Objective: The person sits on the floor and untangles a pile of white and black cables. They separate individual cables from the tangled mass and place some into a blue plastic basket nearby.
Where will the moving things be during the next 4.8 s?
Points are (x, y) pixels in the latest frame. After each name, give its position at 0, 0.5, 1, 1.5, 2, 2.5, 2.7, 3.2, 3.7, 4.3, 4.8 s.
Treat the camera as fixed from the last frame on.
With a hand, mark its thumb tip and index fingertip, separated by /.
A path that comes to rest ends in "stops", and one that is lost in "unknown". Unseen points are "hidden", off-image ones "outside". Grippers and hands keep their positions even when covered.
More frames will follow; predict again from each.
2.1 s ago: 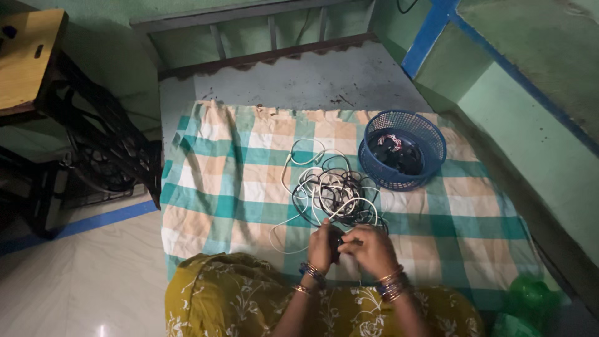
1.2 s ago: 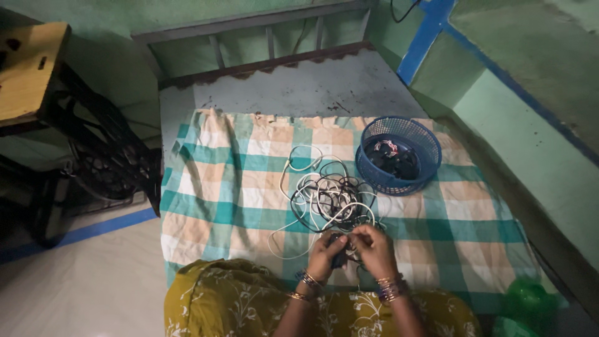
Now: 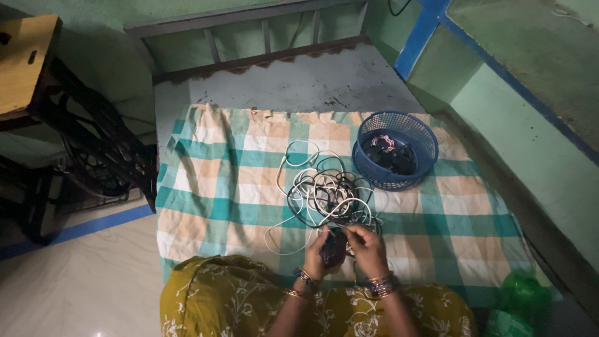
black charger with wrapped cord: (333, 247) (321, 239) (316, 237) (315, 235) (302, 232) (320, 233) (324, 234) (329, 240) (345, 241) (348, 245) (342, 238)
left hand: (322, 227)/(338, 239) (304, 226)/(321, 230) (302, 222)/(304, 222) (301, 219)/(311, 221) (283, 220)/(298, 226) (320, 221)/(313, 221) (330, 223)/(317, 220) (317, 218)/(322, 224) (351, 242)/(348, 232) (354, 259)/(350, 233) (343, 250)/(341, 227)
right hand: (347, 234)/(344, 231) (338, 248)/(333, 238) (325, 263)/(325, 262) (337, 252)/(331, 253) (327, 262)/(326, 242) (343, 240)/(339, 237) (346, 238)/(347, 231) (353, 236)/(349, 233) (363, 231)/(360, 228) (365, 229)/(365, 224) (365, 235)/(364, 226)

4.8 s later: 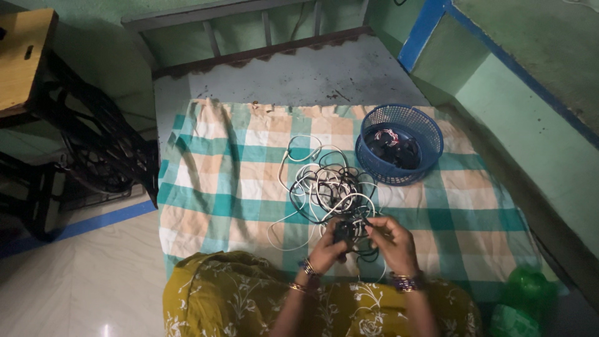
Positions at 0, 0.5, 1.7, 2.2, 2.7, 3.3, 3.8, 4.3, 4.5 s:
black charger with wrapped cord: (344, 233) (342, 233) (338, 228) (341, 229) (339, 228) (341, 228) (339, 232) (338, 228) (334, 226)
left hand: (346, 245)/(344, 222) (349, 246)/(343, 222) (349, 238)/(333, 207) (351, 243)/(334, 209) (344, 237)/(328, 211) (347, 244)/(341, 214) (350, 238)/(340, 214) (354, 238)/(341, 215) (338, 226)/(333, 210)
right hand: (368, 230)/(367, 220) (363, 241)/(359, 232) (352, 237)/(353, 228) (358, 238)/(355, 234) (341, 241)/(357, 218) (350, 239)/(346, 234) (368, 231)/(367, 228) (376, 225)/(371, 222) (363, 230)/(362, 222)

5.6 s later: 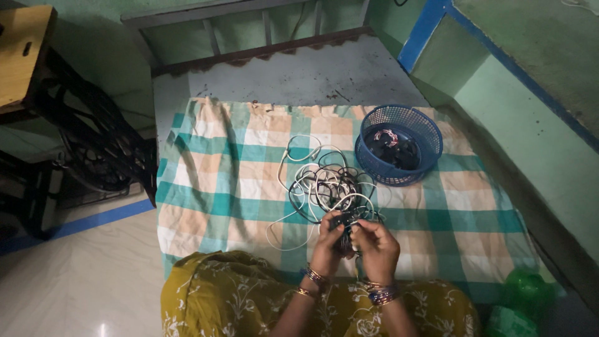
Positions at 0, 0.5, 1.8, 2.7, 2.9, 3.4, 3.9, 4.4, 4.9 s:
black charger with wrapped cord: (341, 232) (339, 234) (329, 225) (339, 232) (342, 233) (337, 236) (339, 235) (338, 238) (344, 240)
left hand: (339, 226)/(338, 213) (338, 226)/(330, 213) (337, 228)/(327, 210) (353, 240)/(342, 219) (357, 242)/(346, 223) (324, 220)/(336, 218) (337, 224)/(341, 218) (340, 227)/(342, 223) (348, 234)/(351, 228)
right hand: (356, 229)/(359, 223) (350, 230)/(351, 229) (338, 244)/(339, 225) (352, 230)/(356, 226) (359, 227)/(360, 224) (349, 233)/(350, 229) (350, 233)/(350, 231) (352, 230)/(349, 226) (361, 232)/(362, 225)

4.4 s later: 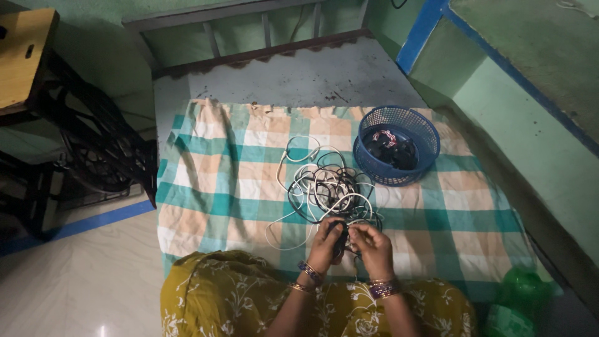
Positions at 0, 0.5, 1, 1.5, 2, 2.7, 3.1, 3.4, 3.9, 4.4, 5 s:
black charger with wrapped cord: (338, 239) (344, 241) (340, 239) (339, 235) (367, 217) (383, 127) (377, 130) (375, 134) (372, 144) stops
left hand: (339, 228)/(341, 224) (348, 234)/(350, 228) (321, 221)/(345, 219) (323, 223)/(333, 216) (333, 212)/(341, 200) (321, 202)/(327, 200) (317, 204)/(325, 204) (316, 207)/(325, 206) (314, 221)/(318, 220) (324, 238)/(323, 240) (325, 236)/(325, 235)
right hand: (351, 231)/(349, 226) (361, 232)/(361, 225) (360, 229)/(357, 223) (340, 239)/(347, 227) (373, 224)/(374, 222) (384, 135)/(393, 125) (379, 135)/(380, 128) (377, 139)/(380, 132) (390, 195)/(390, 192) (369, 233)/(367, 231) (370, 232)/(367, 226)

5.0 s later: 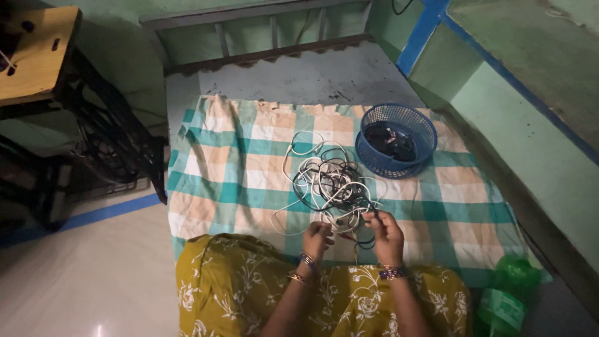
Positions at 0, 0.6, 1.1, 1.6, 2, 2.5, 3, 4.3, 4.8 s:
thin black cable: (369, 213) (361, 211) (366, 210) (361, 214) (344, 217) (340, 224) (347, 223) (339, 214) (326, 210)
left hand: (327, 225)/(327, 225) (347, 240)/(350, 234) (351, 241)/(349, 237) (340, 223)/(340, 222) (320, 212)/(316, 213) (334, 227)/(337, 223) (335, 230)/(344, 229) (320, 203)/(321, 205) (297, 198)/(298, 197)
right hand: (374, 218)/(370, 213) (368, 217)/(365, 208) (365, 219)/(365, 216) (358, 224)/(366, 211) (364, 219)/(359, 219) (345, 231)/(342, 229) (348, 230)/(350, 226) (353, 221)/(357, 218) (353, 223)/(352, 222)

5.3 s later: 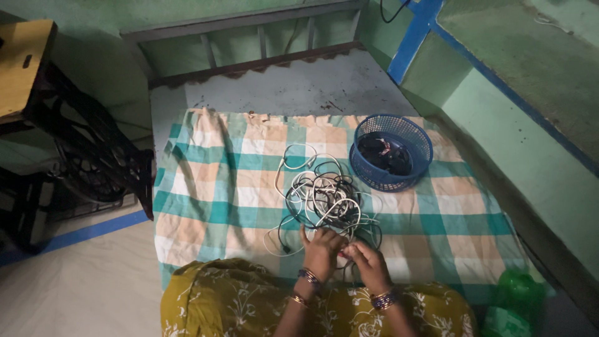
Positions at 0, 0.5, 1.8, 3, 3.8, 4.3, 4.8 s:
thin black cable: (344, 242) (344, 230) (342, 230) (340, 222) (340, 230) (343, 247) (336, 230)
left hand: (338, 247)/(346, 243) (295, 235)/(304, 223) (310, 226)/(314, 224) (267, 216)/(264, 208) (310, 223)/(313, 224) (340, 247)/(346, 238) (314, 226)/(319, 229)
right hand: (350, 248)/(344, 247) (389, 239)/(388, 235) (373, 237)/(375, 233) (399, 232)/(400, 228) (366, 242)/(367, 237) (352, 250)/(353, 248) (365, 235)/(361, 229)

